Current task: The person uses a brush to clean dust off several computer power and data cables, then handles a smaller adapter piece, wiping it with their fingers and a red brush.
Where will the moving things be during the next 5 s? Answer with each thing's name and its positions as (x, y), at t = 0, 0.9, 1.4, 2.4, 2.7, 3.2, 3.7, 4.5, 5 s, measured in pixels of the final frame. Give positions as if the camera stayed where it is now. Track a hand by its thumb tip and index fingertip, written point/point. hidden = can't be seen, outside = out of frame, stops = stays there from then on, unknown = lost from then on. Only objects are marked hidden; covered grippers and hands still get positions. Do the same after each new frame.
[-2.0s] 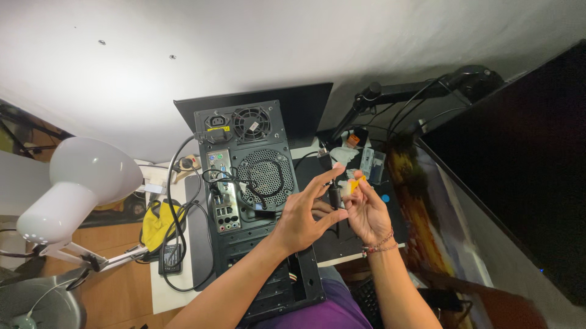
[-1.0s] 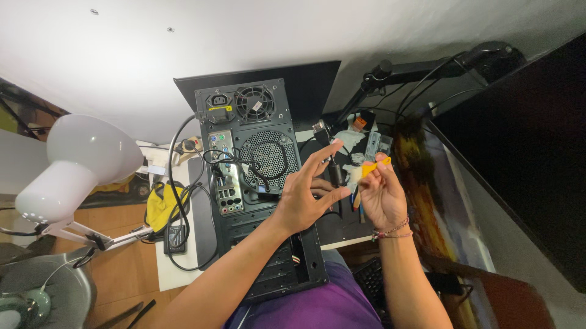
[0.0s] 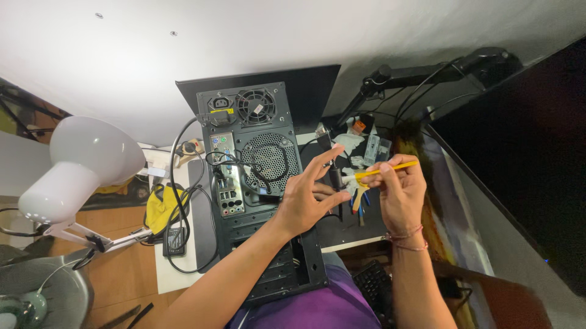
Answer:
yellow paintbrush: (377, 172) (346, 119) (282, 113) stops
red toothbrush: hidden hidden hidden hidden hidden (316, 146) (275, 96) (250, 99) (262, 102)
black HDMI cable: (335, 177) (329, 176) (325, 178) (329, 168) (325, 162) (326, 163) (328, 171) (324, 176) (331, 156)
left hand: (348, 198)/(340, 149) (342, 197)/(332, 148) (337, 186)/(328, 149) (341, 181)/(328, 142) (336, 175)/(324, 139) (338, 174)/(326, 138) (340, 182)/(329, 146) (334, 188)/(323, 149) (342, 186)/(334, 167)
right hand: (387, 168)/(390, 164) (341, 117)/(339, 118) (270, 103)/(277, 85) (324, 172)/(323, 171) (315, 192)/(315, 188) (317, 153)/(316, 149) (283, 99)/(281, 87) (253, 106)/(248, 94) (337, 130)/(321, 138)

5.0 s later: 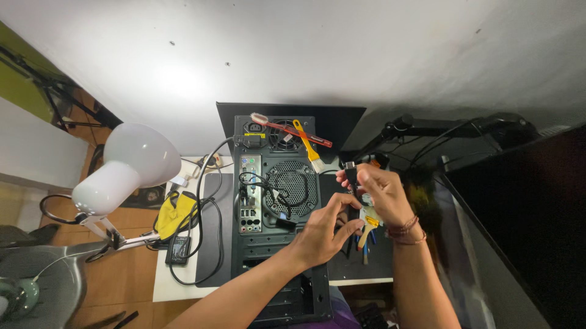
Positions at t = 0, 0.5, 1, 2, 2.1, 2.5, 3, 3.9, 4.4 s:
black HDMI cable: (354, 194) (399, 214) (428, 212) (359, 229) (361, 230) (359, 245) (343, 248) (350, 251) (349, 260)
small black video adapter: (286, 225) (286, 225) (286, 225) (306, 217) (309, 212) (311, 205) (315, 208) stops
left hand: (362, 223)/(356, 204) (369, 239)/(367, 207) (369, 254)/(373, 242) (302, 215)/(298, 207) (304, 209)/(304, 205) (301, 200)/(301, 207) (302, 202)/(306, 210) (310, 210)/(305, 206) (309, 211)/(306, 207)
right hand: (363, 171)/(346, 175) (416, 194)/(403, 184) (460, 182)/(418, 172) (345, 221)/(339, 207) (349, 223)/(344, 210) (346, 235)/(342, 224) (338, 237)/(330, 230) (341, 240)/(337, 235) (347, 231)/(326, 240)

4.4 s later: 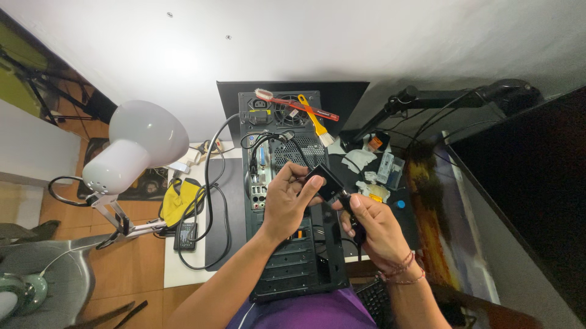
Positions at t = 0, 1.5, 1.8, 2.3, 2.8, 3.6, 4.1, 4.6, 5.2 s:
black HDMI cable: (358, 227) (355, 218) (355, 218) (350, 210) (347, 213) (331, 226) (331, 226) (331, 226) (382, 166)
small black video adapter: (324, 182) (319, 183) (319, 183) (315, 177) (322, 181) (325, 184) (324, 163) stops
left hand: (317, 179)/(313, 176) (316, 180)/(313, 173) (317, 182)/(315, 179) (319, 185)/(319, 183) (325, 187)/(314, 179) (323, 186)/(309, 176) (317, 181)/(314, 179) (317, 185)/(315, 185) (351, 189)/(351, 181)
right hand: (355, 197)/(334, 208) (332, 205)/(341, 194) (332, 205)/(339, 193) (327, 200)/(332, 187) (345, 215)/(343, 191) (351, 207)/(348, 201) (336, 217)/(336, 213) (337, 211)/(335, 210) (369, 161)/(372, 154)

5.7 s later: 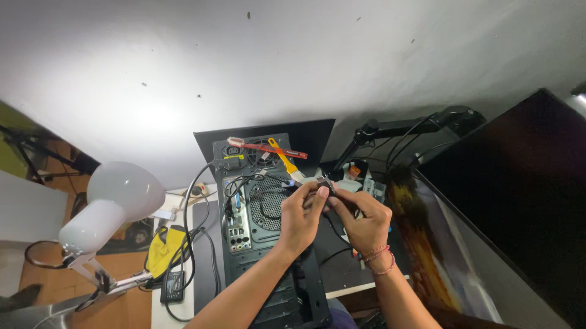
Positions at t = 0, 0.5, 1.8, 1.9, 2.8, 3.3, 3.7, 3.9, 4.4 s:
red toothbrush: (268, 149) (268, 149) (274, 154) (271, 154) (369, 195) (369, 204) (365, 209) (366, 206) (360, 206)
black HDMI cable: (337, 197) (320, 203) (322, 205) (322, 206) (332, 200) (335, 207) stops
left hand: (325, 189)/(329, 187) (323, 197)/(331, 199) (326, 204)/(331, 204) (326, 203)/(330, 205) (339, 211)/(331, 173) (338, 209)/(341, 183) (331, 204)/(341, 185) (333, 204)/(347, 191) (335, 205)/(348, 195)
right hand: (335, 198)/(338, 187) (314, 153)/(309, 148) (278, 162)/(281, 154) (276, 159)/(277, 152) (369, 194)/(360, 191) (360, 207)/(360, 206) (356, 208)/(358, 205) (357, 203)/(360, 202) (352, 204)/(355, 201)

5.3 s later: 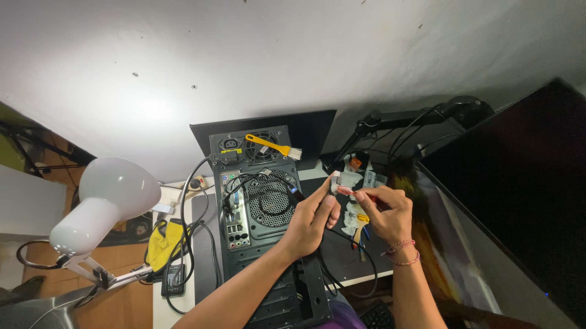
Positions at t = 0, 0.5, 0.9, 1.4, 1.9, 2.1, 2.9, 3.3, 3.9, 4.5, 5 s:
left hand: (333, 197)/(337, 171) (333, 199)/(339, 174) (334, 198)/(341, 175) (334, 197)/(345, 178) (340, 206)/(335, 178) (342, 209)/(334, 180) (340, 210)/(335, 183) (341, 207)/(334, 184) (341, 208)/(332, 191) (341, 208)/(332, 189) (336, 203)/(328, 182)
right hand: (354, 193)/(357, 193) (357, 197)/(361, 192) (354, 199)/(357, 194) (355, 194)/(356, 190) (359, 194)/(364, 190) (363, 199)/(369, 196) (357, 200)/(365, 196) (359, 198)/(366, 195) (359, 192)/(366, 190) (361, 187)/(367, 186) (353, 198)/(359, 194)

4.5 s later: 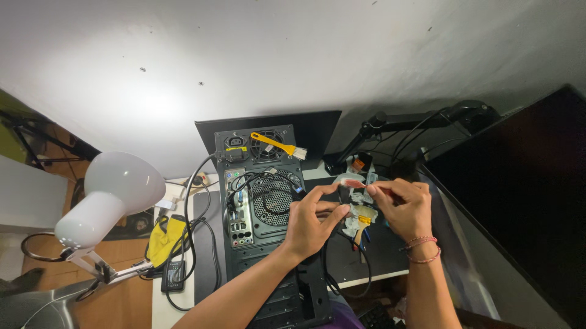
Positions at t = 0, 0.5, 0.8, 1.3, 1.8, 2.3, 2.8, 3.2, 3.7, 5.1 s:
red toothbrush: (375, 188) (366, 200) (371, 199) (373, 198) (368, 200) (376, 199) (374, 199) (372, 196) (380, 196) (380, 200)
left hand: (346, 208)/(337, 189) (342, 203)/(334, 182) (342, 206)/(333, 182) (340, 205)/(333, 181) (338, 206)/(330, 180) (349, 215)/(338, 179) (341, 203)/(344, 179) (340, 200)/(346, 180) (338, 199)/(347, 183) (345, 203)/(344, 190)
right hand: (367, 188)/(373, 187) (359, 199)/(365, 195) (361, 200)/(367, 197) (361, 202)/(367, 195) (359, 207)/(367, 199) (363, 203)/(362, 196) (361, 199)/(360, 193) (364, 196)/(368, 191) (369, 193)/(363, 189) (372, 200)/(373, 194)

